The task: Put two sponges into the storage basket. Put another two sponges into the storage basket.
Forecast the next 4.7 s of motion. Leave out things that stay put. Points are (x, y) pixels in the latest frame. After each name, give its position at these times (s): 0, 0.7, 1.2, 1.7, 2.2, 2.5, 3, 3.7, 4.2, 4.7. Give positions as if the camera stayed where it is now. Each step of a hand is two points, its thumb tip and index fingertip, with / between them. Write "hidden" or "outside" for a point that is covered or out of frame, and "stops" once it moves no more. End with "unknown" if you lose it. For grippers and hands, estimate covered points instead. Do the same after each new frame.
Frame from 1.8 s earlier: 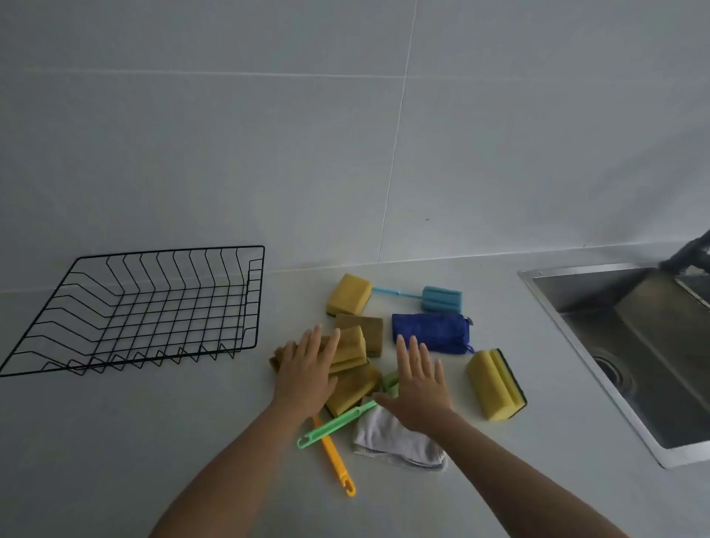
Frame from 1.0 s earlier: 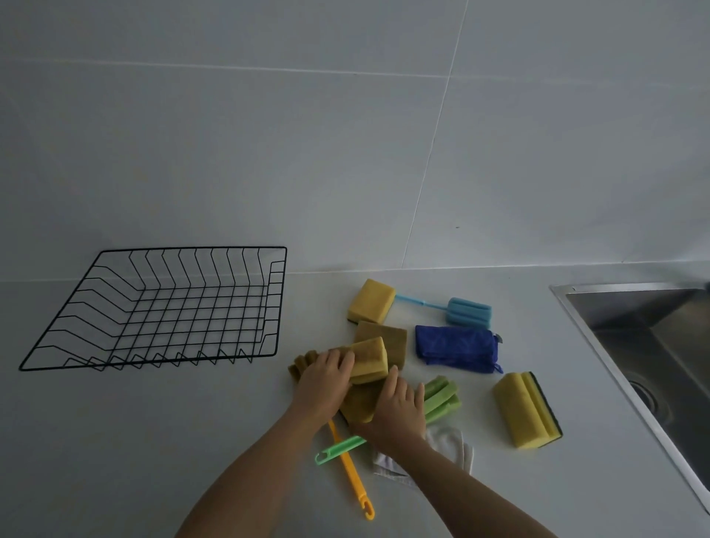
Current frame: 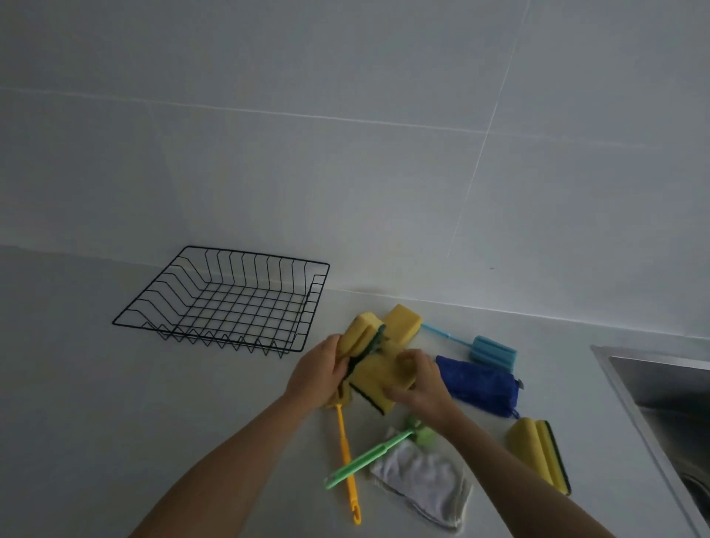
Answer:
yellow and green sponge: (362, 337) (296, 314) (216, 255) (202, 277) (208, 285) (207, 284) (204, 277) (201, 286) stops
yellow and green sponge: (380, 379) (338, 331) (247, 269) (237, 279) (235, 291) stops
left hand: (347, 351)/(343, 336) (285, 319)/(278, 297) (209, 262)/(208, 254) (190, 272)/(190, 279) (194, 282)/(195, 281) (195, 287)/(197, 283) (200, 285)/(200, 269) (292, 296)/(286, 262) (373, 336)/(371, 303) (411, 331)/(411, 312)
right hand: (378, 392)/(393, 355) (359, 297)/(342, 326) (249, 269)/(270, 268) (244, 285)/(242, 291) (240, 294)/(242, 299) (235, 292)/(241, 287) (236, 283)/(253, 285) (303, 300)/(336, 278) (383, 338)/(414, 318) (393, 377)/(415, 333)

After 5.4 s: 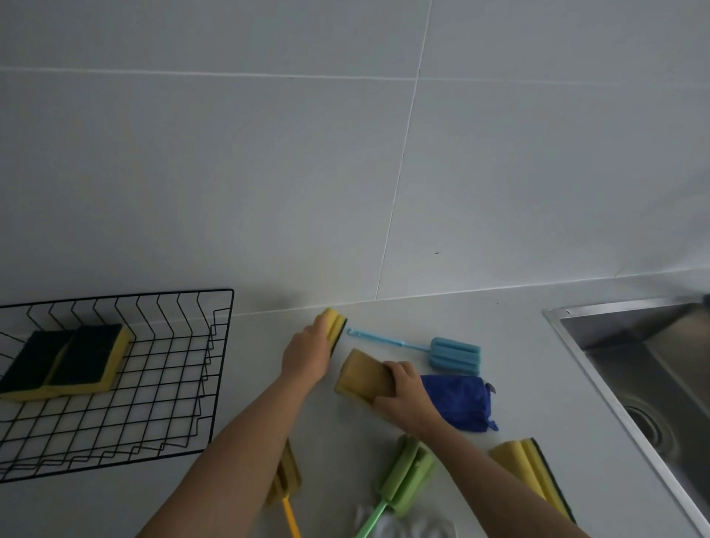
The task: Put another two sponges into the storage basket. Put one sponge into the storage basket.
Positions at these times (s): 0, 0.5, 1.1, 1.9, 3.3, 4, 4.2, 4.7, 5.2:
yellow and green sponge: (332, 329) (311, 332) (156, 343) (21, 352) outside outside stops
yellow and green sponge: (366, 378) (364, 335) (221, 337) (102, 340) (66, 344) (72, 355) stops
left hand: (322, 338)/(322, 314) (292, 333)/(292, 307) (139, 346)/(130, 326) outside outside (113, 407)/(144, 314) (253, 438)/(267, 335) (455, 465)/(472, 404) (503, 445)/(558, 428)
right hand: (370, 396)/(380, 358) (379, 339)/(369, 343) (234, 330)/(228, 304) (92, 340)/(115, 332) (51, 345)/(100, 312) (176, 393)/(236, 316) (307, 412)/(355, 347) (505, 488)/(533, 435) (532, 501)/(567, 460)

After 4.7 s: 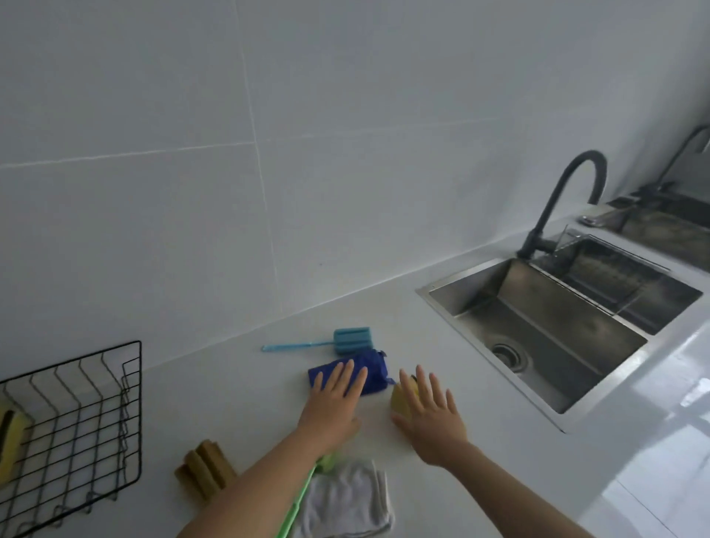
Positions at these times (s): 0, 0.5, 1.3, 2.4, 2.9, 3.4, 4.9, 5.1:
yellow and green sponge: (404, 396) (404, 396) (358, 375) outside outside outside outside outside
left hand: (358, 411)/(361, 362) (393, 388)/(425, 361) (341, 376)/(346, 354) outside outside outside outside outside
right hand: (391, 409)/(404, 368) (418, 417)/(436, 381) (373, 389)/(362, 360) outside outside outside outside (7, 453)/(76, 371)

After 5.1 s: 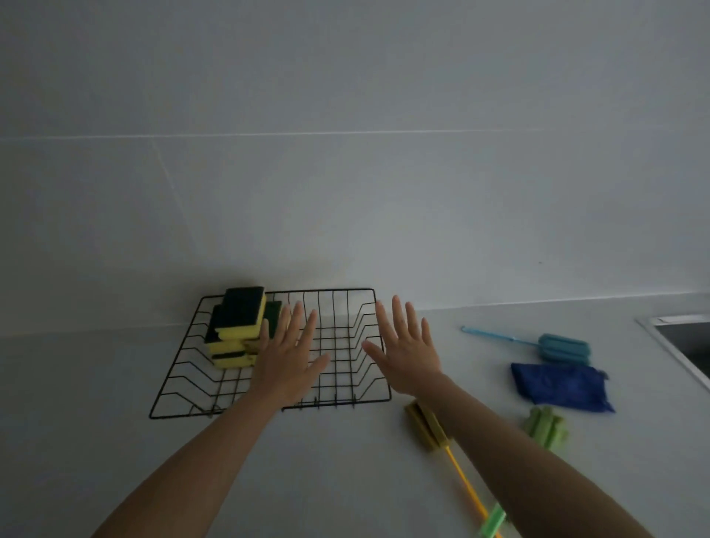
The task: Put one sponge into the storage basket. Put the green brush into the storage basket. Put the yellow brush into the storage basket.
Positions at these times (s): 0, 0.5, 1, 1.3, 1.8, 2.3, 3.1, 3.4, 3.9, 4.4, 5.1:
green sponge brush: (530, 457) (530, 457) (530, 457) (535, 469) (506, 412) (339, 352) (286, 389) stops
left hand: (331, 351)/(308, 303) (478, 403)/(448, 349) (539, 491)/(494, 456) (512, 481)/(491, 468) (470, 418)/(464, 412) (305, 360)/(313, 345) (266, 395)/(268, 386) (276, 393)/(279, 390) (299, 377)/(296, 344) (401, 417)/(399, 354) (436, 433)/(450, 416)
right hand: (369, 345)/(381, 300) (502, 393)/(517, 353) (534, 443)/(534, 398) (525, 442)/(522, 412) (513, 395)/(521, 370) (351, 337)/(372, 319) (309, 385)/(324, 368) (311, 383)/(327, 365) (324, 375)/(344, 327) (427, 409)/(448, 360) (472, 502)/(473, 465)

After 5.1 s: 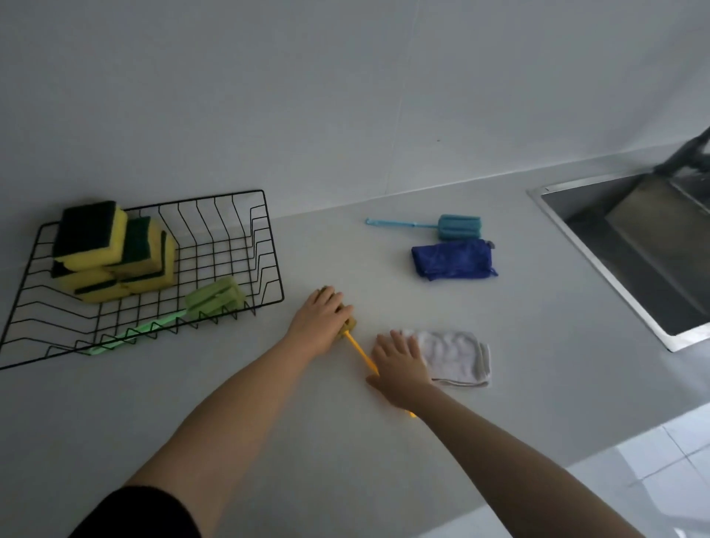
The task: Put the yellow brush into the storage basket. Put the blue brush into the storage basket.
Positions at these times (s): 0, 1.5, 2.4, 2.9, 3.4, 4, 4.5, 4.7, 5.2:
yellow sponge brush: (357, 347) (182, 294) (174, 306) (168, 307) stops
blue sponge brush: (432, 226) (432, 226) (432, 226) (432, 226) (432, 226) (432, 226) (430, 229) (429, 230) (394, 201)
left hand: (335, 322)/(349, 304) (98, 285)/(108, 272) (106, 328)/(109, 302) (156, 281)/(146, 244) (271, 231)/(256, 178) (372, 241)/(373, 207) (397, 232)/(391, 238) (380, 254)/(390, 240) (344, 224)/(351, 212)
right hand: (369, 372)/(373, 342) (220, 264)/(208, 261) (178, 276)/(180, 279) (172, 269)/(183, 223) (334, 216)/(344, 171) (451, 220)/(462, 179) (448, 232)/(444, 204) (449, 229)/(445, 211) (419, 195)/(414, 178)

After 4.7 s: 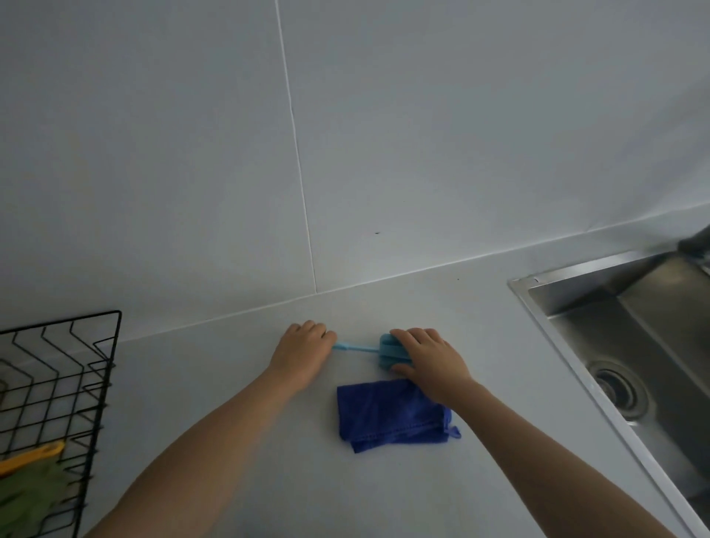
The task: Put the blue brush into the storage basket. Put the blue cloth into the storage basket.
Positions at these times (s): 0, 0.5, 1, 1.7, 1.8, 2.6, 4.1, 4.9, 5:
blue sponge brush: (369, 349) (297, 336) (12, 422) outside outside outside stops
left hand: (301, 385)/(312, 367) (223, 371)/(226, 360) outside outside outside outside (357, 397)/(349, 347) (346, 408)/(360, 390) (333, 410)/(349, 393)
right hand: (391, 360)/(389, 326) (319, 347)/(318, 313) (12, 440)/(11, 384) outside outside outside (408, 406)/(424, 349) (422, 404)/(407, 379) (417, 403)/(399, 382)

